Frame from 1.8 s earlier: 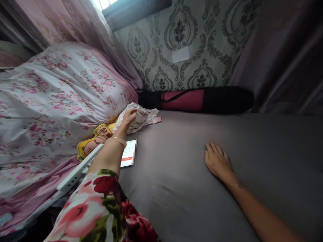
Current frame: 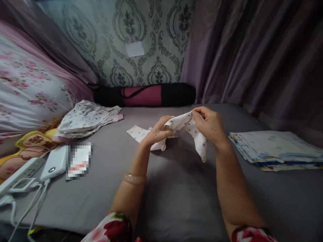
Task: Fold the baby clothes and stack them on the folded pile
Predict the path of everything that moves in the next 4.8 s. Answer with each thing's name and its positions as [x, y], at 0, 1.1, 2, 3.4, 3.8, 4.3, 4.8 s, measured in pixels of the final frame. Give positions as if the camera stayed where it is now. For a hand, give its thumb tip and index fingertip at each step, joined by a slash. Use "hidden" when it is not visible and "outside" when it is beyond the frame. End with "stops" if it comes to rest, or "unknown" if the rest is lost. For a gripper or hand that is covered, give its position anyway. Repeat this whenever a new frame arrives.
white patterned long-sleeved baby shirt: [181, 125] [177, 135] [177, 134] [160, 132] [159, 92] [163, 118] [162, 115]
left hand: [172, 132]/[176, 120] [173, 129]/[174, 128] [171, 143]/[170, 137] [129, 99]/[130, 102] [117, 75]/[118, 77] unknown
right hand: [193, 112]/[190, 113] [183, 125]/[182, 128] [193, 123]/[194, 128] [192, 101]/[192, 102] [204, 71]/[199, 78] [187, 85]/[186, 90] [187, 91]/[187, 95]

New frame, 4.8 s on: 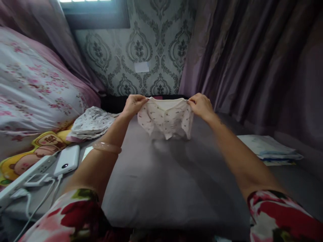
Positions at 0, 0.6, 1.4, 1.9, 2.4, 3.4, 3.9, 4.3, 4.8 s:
white patterned long-sleeved baby shirt: [166, 118] [168, 119] [163, 146] [168, 160] [165, 150] [164, 142] [164, 143] [164, 141] [161, 140]
left hand: [150, 100]/[149, 103] [148, 99]/[148, 102] [126, 110]/[128, 109] [151, 133]/[151, 135] [151, 128]/[151, 130] [153, 126]/[153, 125] [158, 131]/[156, 127] [157, 130]/[156, 128] [179, 139]/[179, 138]
right hand: [186, 100]/[186, 103] [190, 98]/[187, 100] [197, 109]/[194, 112] [182, 133]/[182, 135] [178, 130]/[179, 131] [176, 126]/[175, 126] unknown

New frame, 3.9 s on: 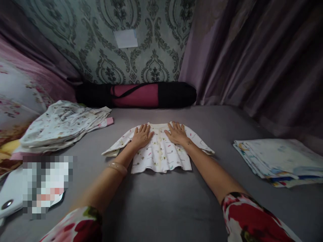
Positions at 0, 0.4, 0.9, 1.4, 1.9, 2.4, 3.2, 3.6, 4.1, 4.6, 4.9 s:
left hand: [153, 133]/[150, 126] [151, 132]/[150, 128] [180, 146]/[180, 144] [184, 149]/[182, 141] [183, 149]/[182, 143] [176, 131]/[181, 127] [185, 132]/[182, 126] [187, 133]/[183, 125] [188, 133]/[184, 126] [186, 135]/[182, 128] [157, 137]/[156, 130]

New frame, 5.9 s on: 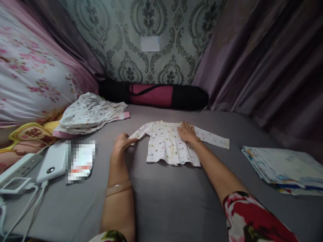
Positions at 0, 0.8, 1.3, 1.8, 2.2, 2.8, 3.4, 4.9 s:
left hand: [137, 138]/[130, 138] [126, 131]/[132, 125] [122, 129]/[124, 124] [123, 135]/[123, 127] [119, 134]/[118, 133] [116, 131]/[115, 131] [136, 133]/[137, 130] [139, 135]/[136, 136]
right hand: [177, 128]/[182, 123] [162, 125]/[160, 121] [147, 127]/[150, 123] [146, 129]/[150, 123] [142, 129]/[148, 124] [119, 140]/[119, 130] [142, 130]/[145, 125] [197, 155]/[199, 158]

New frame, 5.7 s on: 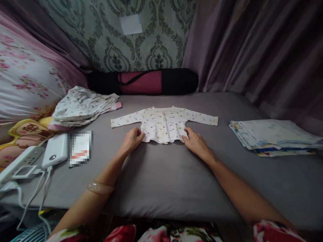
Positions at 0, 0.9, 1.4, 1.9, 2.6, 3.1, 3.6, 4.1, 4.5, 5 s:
left hand: [144, 134]/[142, 135] [171, 139]/[171, 138] [192, 139]/[190, 141] [193, 141]/[192, 144] [175, 132]/[169, 125] [171, 128]/[167, 125] [141, 123]/[139, 126] [143, 125]/[141, 127] [141, 123]/[141, 125] [145, 120]/[145, 118]
right hand: [184, 136]/[184, 129] [192, 123]/[190, 121] [193, 119]/[188, 117] [191, 118]/[187, 118] [171, 116]/[174, 111] [168, 112]/[174, 107] [166, 130]/[169, 122] [165, 142]/[166, 143] [145, 134]/[147, 125] [162, 130]/[158, 126]

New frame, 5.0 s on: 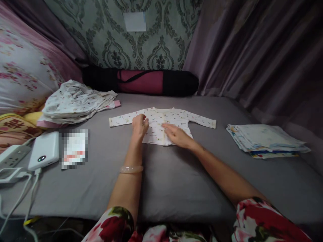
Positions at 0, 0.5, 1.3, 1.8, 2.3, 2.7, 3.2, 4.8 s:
left hand: [146, 120]/[146, 118] [170, 138]/[166, 127] [169, 134]/[166, 124] [173, 138]/[171, 128] [173, 138]/[171, 128] [172, 137]/[171, 128] [178, 118]/[179, 116] [176, 112]/[173, 108]
right hand: [165, 131]/[160, 126] [173, 138]/[171, 129] [214, 119]/[211, 119] [212, 124]/[213, 124] [203, 107]/[202, 110] [205, 102]/[204, 103] [211, 105]/[213, 106] [195, 101]/[194, 99]

